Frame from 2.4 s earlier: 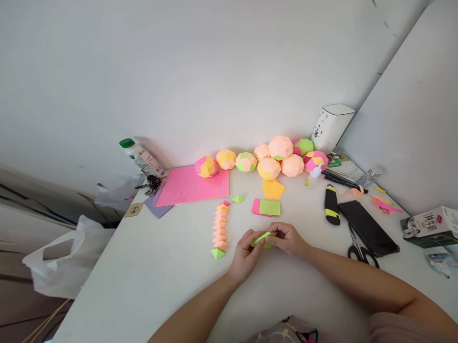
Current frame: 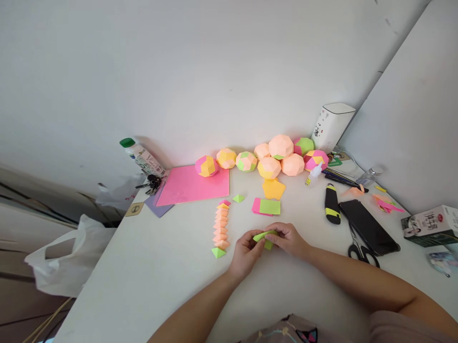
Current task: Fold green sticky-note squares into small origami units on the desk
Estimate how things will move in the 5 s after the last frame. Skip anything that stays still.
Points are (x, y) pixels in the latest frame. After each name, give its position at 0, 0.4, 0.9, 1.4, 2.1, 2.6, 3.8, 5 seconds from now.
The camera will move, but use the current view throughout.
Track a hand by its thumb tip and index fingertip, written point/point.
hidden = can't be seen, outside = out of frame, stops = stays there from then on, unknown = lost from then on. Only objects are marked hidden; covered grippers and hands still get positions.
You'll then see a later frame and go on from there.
left hand: (266, 238)/(265, 234) (263, 236)/(263, 236) (264, 237)/(264, 236) (263, 236)/(260, 230) (262, 235)/(261, 236) (255, 231)/(256, 233) (262, 236)/(259, 240) (259, 237)/(256, 242)
right hand: (267, 236)/(263, 234) (267, 236)/(265, 239) (267, 235)/(260, 233) (267, 237)/(260, 232) (266, 238)/(261, 239) (267, 236)/(261, 237) (266, 237)/(264, 240) (272, 234)/(276, 237)

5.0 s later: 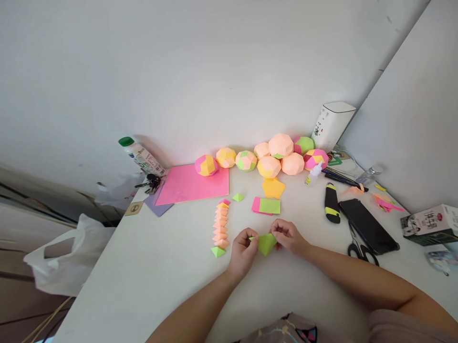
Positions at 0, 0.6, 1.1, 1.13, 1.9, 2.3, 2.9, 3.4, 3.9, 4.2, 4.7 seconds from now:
green folded sticky note: (266, 244) (264, 244) (263, 237) (263, 236) (260, 238) stops
left hand: (259, 236)/(256, 241) (257, 233)/(256, 238) (254, 229)/(251, 227) (254, 229)/(250, 228) (261, 237)/(261, 227) (261, 237)/(262, 227) (261, 237)/(262, 227) (262, 237)/(260, 228) (262, 237)/(260, 228) (261, 236)/(259, 228) (261, 236)/(262, 231)
right hand: (271, 233)/(275, 236) (267, 236)/(270, 239) (269, 230)/(266, 233) (269, 230)/(266, 233) (268, 234)/(265, 232) (267, 234)/(264, 232) (267, 235)/(264, 232) (266, 236)/(262, 234) (266, 237)/(262, 236) (265, 240)/(260, 235) (266, 235)/(263, 240)

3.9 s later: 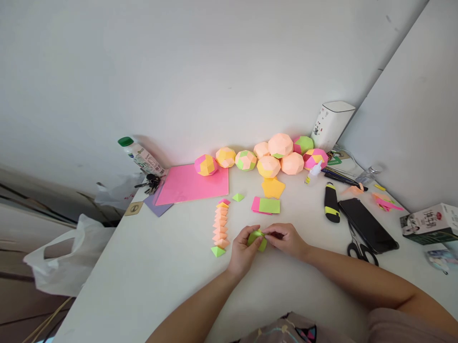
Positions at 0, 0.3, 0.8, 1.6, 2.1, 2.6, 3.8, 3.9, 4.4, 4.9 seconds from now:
left hand: (261, 236)/(259, 227) (260, 236)/(258, 227) (260, 235)/(262, 231) (261, 235)/(260, 236) (262, 236)/(257, 241) (259, 234)/(255, 250) (261, 234)/(257, 228) (259, 233)/(253, 227) (262, 237)/(261, 228) (263, 236)/(261, 227)
right hand: (266, 236)/(262, 235) (265, 240)/(260, 235) (266, 235)/(263, 239) (265, 237)/(265, 240) (264, 239)/(269, 242) (266, 235)/(271, 240) (268, 233)/(269, 238) (268, 234)/(268, 239) (268, 231)/(265, 234) (267, 233)/(264, 230)

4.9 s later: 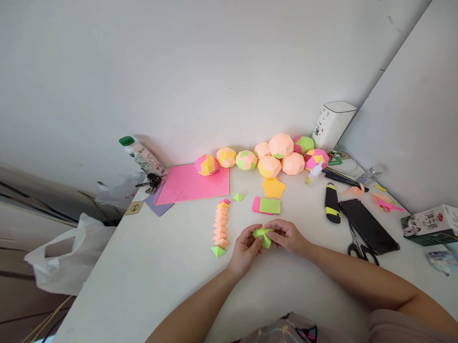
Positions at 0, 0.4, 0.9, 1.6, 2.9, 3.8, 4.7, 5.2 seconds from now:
left hand: (263, 236)/(261, 227) (263, 236)/(261, 227) (264, 236)/(261, 228) (264, 236)/(261, 228) (266, 237)/(261, 228) (262, 234)/(259, 234) (263, 236)/(266, 232) (264, 236)/(269, 236)
right hand: (267, 233)/(264, 230) (267, 234)/(264, 230) (267, 234)/(264, 231) (268, 235)/(264, 232) (268, 235)/(263, 232) (265, 239)/(267, 233) (267, 235)/(268, 238) (267, 235)/(268, 238)

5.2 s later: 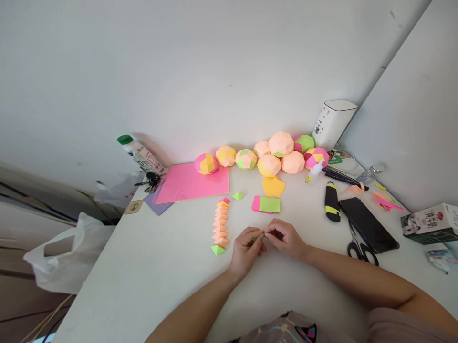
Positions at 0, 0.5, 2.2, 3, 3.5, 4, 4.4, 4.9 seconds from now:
left hand: (264, 235)/(269, 235) (263, 235)/(268, 233) (264, 235)/(254, 249) unknown
right hand: (267, 234)/(268, 237) (266, 233)/(266, 232) (266, 235)/(271, 238) (267, 234)/(271, 237) (265, 235)/(270, 237) (266, 233)/(270, 236) (271, 235)/(267, 237) (265, 246)/(262, 238)

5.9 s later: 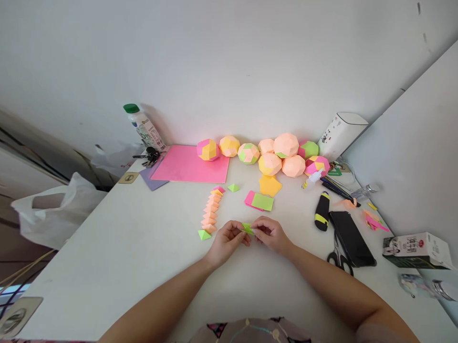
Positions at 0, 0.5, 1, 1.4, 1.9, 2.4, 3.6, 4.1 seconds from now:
left hand: (246, 231)/(242, 230) (246, 229)/(245, 226) (245, 229)/(241, 233) (246, 231)/(244, 234) (248, 232)/(248, 230) (251, 240)/(255, 235) (250, 238)/(245, 245) (249, 234)/(245, 243)
right hand: (254, 230)/(252, 230) (252, 234)/(250, 234) (254, 239)/(246, 238) (254, 241)/(245, 242) (252, 241)/(245, 243) (250, 236)/(253, 238) (253, 242)/(253, 242) (255, 237)/(259, 240)

